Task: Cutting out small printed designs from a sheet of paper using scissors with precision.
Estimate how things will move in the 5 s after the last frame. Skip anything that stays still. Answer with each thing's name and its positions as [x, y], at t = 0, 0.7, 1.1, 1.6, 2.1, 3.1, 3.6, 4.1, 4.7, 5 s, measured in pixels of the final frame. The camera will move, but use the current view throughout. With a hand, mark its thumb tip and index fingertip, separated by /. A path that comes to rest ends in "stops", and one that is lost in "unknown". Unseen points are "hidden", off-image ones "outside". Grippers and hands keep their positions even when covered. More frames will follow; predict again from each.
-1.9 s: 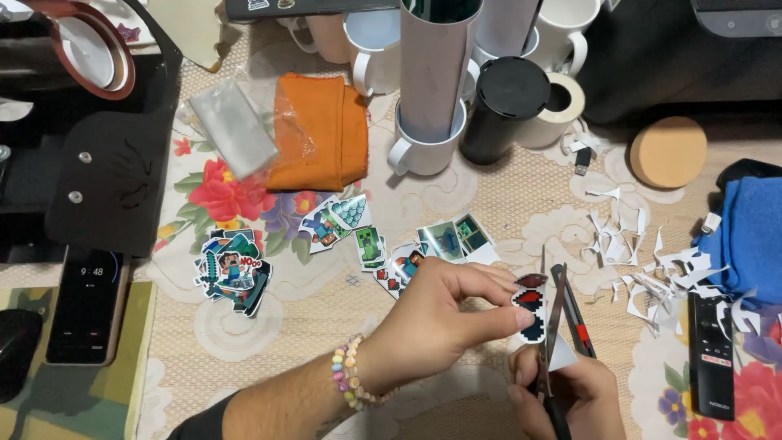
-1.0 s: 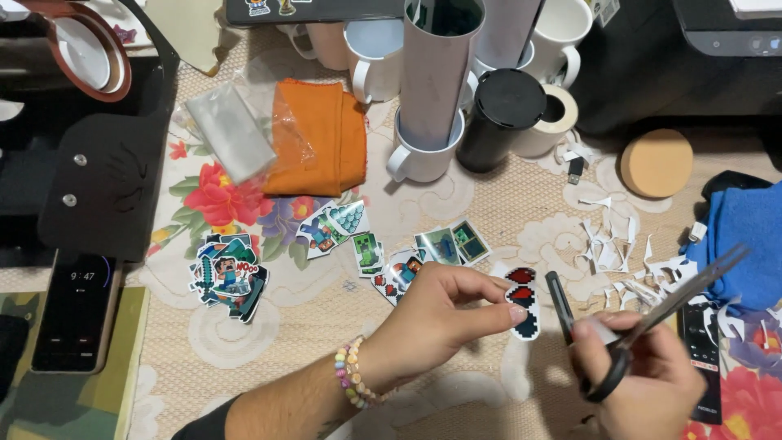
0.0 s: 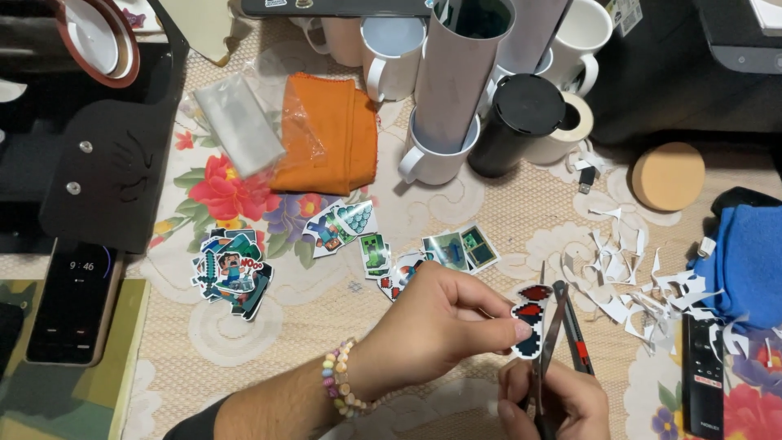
black-handled scissors: [541, 367] [534, 355] [532, 353] [534, 351] [527, 357] [526, 356] [570, 326] [478, 302] [473, 311] [417, 371]
three pixel hearts sticker: [529, 320] [519, 310] [519, 309] [522, 309] [509, 319] [509, 324] [510, 302] [263, 269] [233, 274] [233, 274]
left hand: [528, 328]/[517, 339] [517, 319]/[507, 328] [517, 320]/[504, 331] [523, 332]/[509, 298] [512, 291]/[508, 301] [514, 294]/[513, 302] [507, 282]/[506, 283] [248, 275]/[247, 263] [226, 295]/[209, 259] [417, 378]/[430, 347]
right hand: [495, 397]/[521, 407] [489, 386]/[514, 399] [489, 384]/[509, 398] [490, 381]/[510, 397] [488, 387]/[494, 387] [490, 382]/[495, 381] [515, 342]/[536, 344] [443, 319]/[460, 322] [436, 332]/[452, 337] [399, 427]/[414, 413]

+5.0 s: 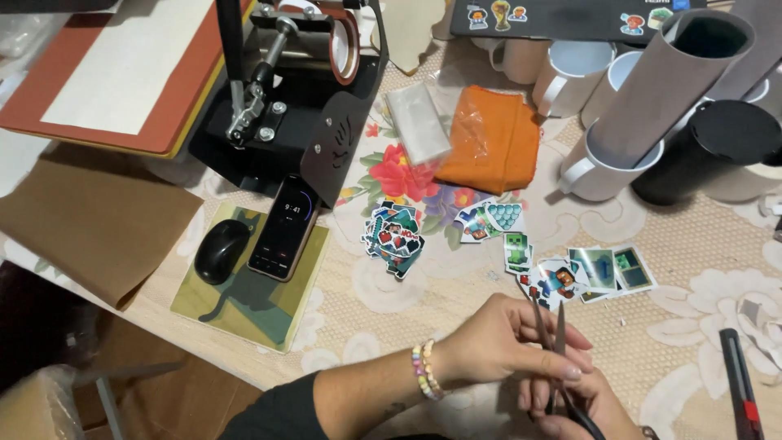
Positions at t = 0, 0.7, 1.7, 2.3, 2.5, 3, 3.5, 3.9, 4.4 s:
black-handled scissors: [558, 373] [571, 385] outside [664, 318] [652, 315] outside [651, 317] [653, 313] outside
left hand: [574, 371]/[585, 351] [537, 358]/[551, 315] [581, 275]/[573, 273] [547, 254]/[564, 265] [583, 251]/[571, 252] [554, 258]/[557, 258] [564, 266]/[564, 273] [562, 274]/[567, 277] [676, 281]/[659, 274]
right hand: [536, 416]/[545, 412] [590, 433]/[553, 418] outside [624, 336]/[647, 335] [624, 334]/[636, 330] outside [613, 325]/[626, 312] [609, 316]/[619, 314] [739, 340]/[768, 355]

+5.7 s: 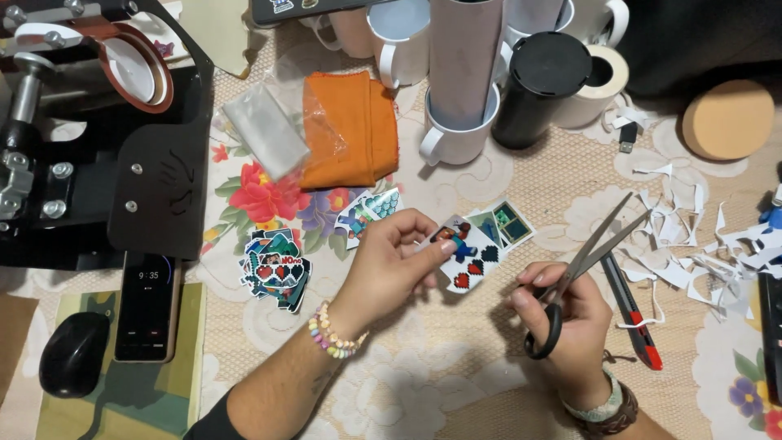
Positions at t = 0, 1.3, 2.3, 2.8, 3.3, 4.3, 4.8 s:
black-handled scissors: [562, 284] [555, 289] [554, 289] [535, 288] [546, 288] [481, 351] [500, 339]
three pixel hearts sticker: [475, 268] [498, 296] [500, 296] [486, 297] [464, 315] [472, 266] [487, 284]
Minecraft Steve print on white paper: [456, 241] [482, 272] [487, 272] [481, 278] [485, 290] [519, 277] [535, 295]
left hand: [453, 246]/[441, 246] [480, 277]/[463, 279] [474, 264]/[472, 283] [483, 283]/[480, 274] [470, 295]/[488, 236] [469, 278]/[453, 288] [481, 295]/[470, 301]
right hand: [520, 293]/[536, 286] [509, 306]/[530, 297] [510, 306]/[532, 298] [495, 308]/[515, 302] [501, 302]/[529, 295] [442, 370]/[472, 366] [459, 373]/[482, 368]

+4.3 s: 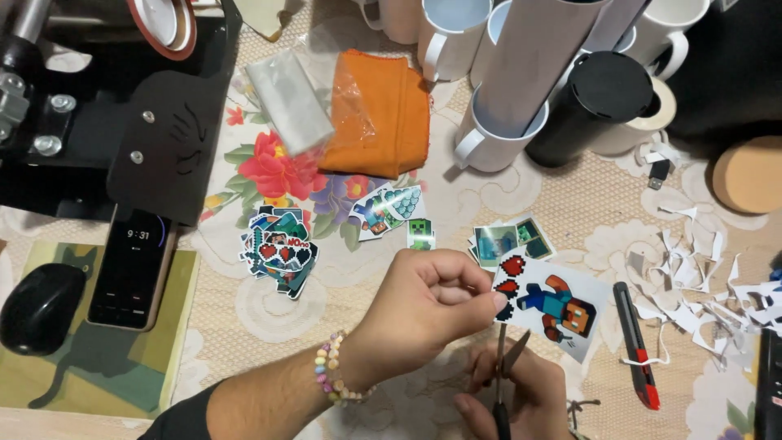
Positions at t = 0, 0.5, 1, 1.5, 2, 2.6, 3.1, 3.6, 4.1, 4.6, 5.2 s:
black-handled scissors: [500, 376] [516, 365] stops
three pixel hearts sticker: [507, 287] [517, 307] [517, 309] [517, 310] [517, 311] [514, 309] [517, 320] [518, 329] [514, 330] [513, 334] [508, 333]
Minecraft Steve print on white paper: [558, 307] [569, 328] [569, 329] [569, 328] [567, 329] [565, 327] [566, 344] [564, 353] [556, 360] [555, 362] [556, 350]
left hand: [504, 299]/[485, 308] [512, 319]/[498, 323] [511, 321]/[500, 326] [510, 321]/[495, 330] [511, 320]/[496, 329] [509, 320]/[495, 326] [513, 332]/[501, 339] [514, 337]/[501, 344] [508, 337]/[499, 342] [509, 341]/[497, 351] [512, 321]/[494, 330]
right hand: [457, 391]/[486, 390] [469, 395]/[492, 392] [473, 393]/[496, 392] [477, 386]/[497, 394] [477, 378]/[499, 396] [477, 381]/[496, 396] [479, 386]/[494, 385] [482, 391]/[494, 365] [483, 390]/[512, 347] [486, 390]/[515, 345] [483, 397]/[493, 392]

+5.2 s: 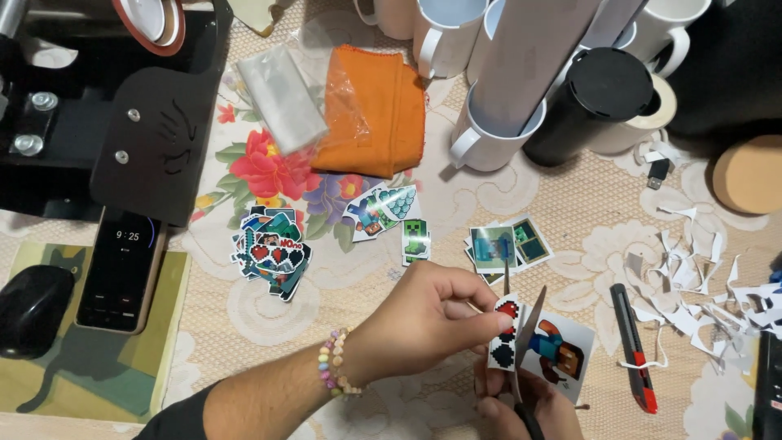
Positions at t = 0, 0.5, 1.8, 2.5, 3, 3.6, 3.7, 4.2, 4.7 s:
black-handled scissors: [514, 367] [512, 369] [512, 359] [507, 351] [506, 345] [571, 344] [596, 334] [527, 310] [526, 313]
three pixel hearts sticker: [505, 334] [502, 336] [504, 334] [504, 337] [501, 337] [464, 293] [455, 290] [438, 267] [443, 269]
Minecraft Steve print on white paper: [553, 351] [552, 358] [550, 344] [546, 343] [542, 342] [494, 300] stops
left hand: [509, 322]/[490, 330] [510, 326]/[494, 335] [504, 321]/[495, 331] [505, 323]/[491, 329] [502, 322]/[490, 326] [471, 284]/[457, 294] [461, 281]/[446, 290] [452, 273]/[453, 248] [486, 304]/[498, 289]
right hand: [479, 396]/[490, 391] [483, 397]/[488, 367] [481, 389]/[488, 375] [475, 391]/[481, 367] [472, 385]/[489, 359] [528, 348]/[540, 359] [553, 327]/[569, 333] [496, 327]/[515, 327] [501, 321]/[511, 327]

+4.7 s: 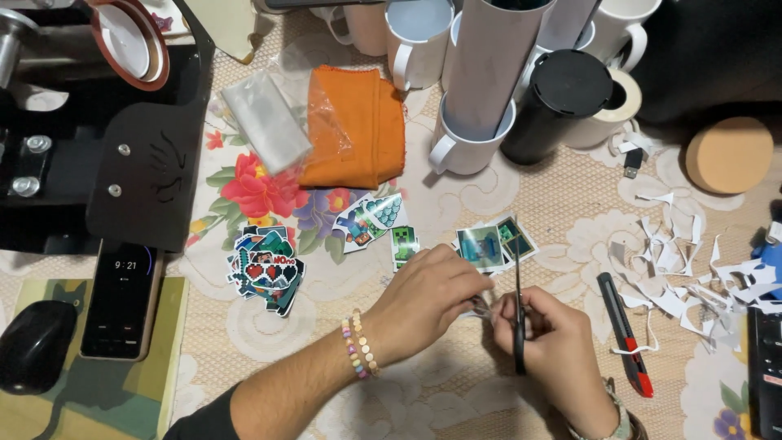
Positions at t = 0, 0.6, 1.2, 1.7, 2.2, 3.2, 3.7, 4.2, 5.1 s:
black-handled scissors: [519, 312] [560, 319] [541, 347] [552, 349] [553, 349] [544, 354] [553, 344] [550, 350] [522, 357]
Minecraft Steve print on white paper: [480, 306] [495, 314] [539, 297] [550, 305] [551, 306] [546, 307] [555, 298] [553, 304] [499, 304]
left hand: [479, 306]/[489, 291] [504, 325]/[503, 312] [543, 309]/[529, 325] [547, 323]/[538, 331] [552, 322]/[540, 341] [551, 334]/[534, 349] [546, 312]/[526, 353] [549, 320]/[512, 349] [511, 313]/[474, 322]
right hand: [496, 322]/[506, 327] [513, 328]/[538, 334] [494, 359]/[520, 370] [507, 363]/[527, 382] [508, 362]/[524, 377] [506, 376]/[520, 382] [507, 357]/[528, 370] [509, 365]/[532, 377] [483, 386]/[508, 386]

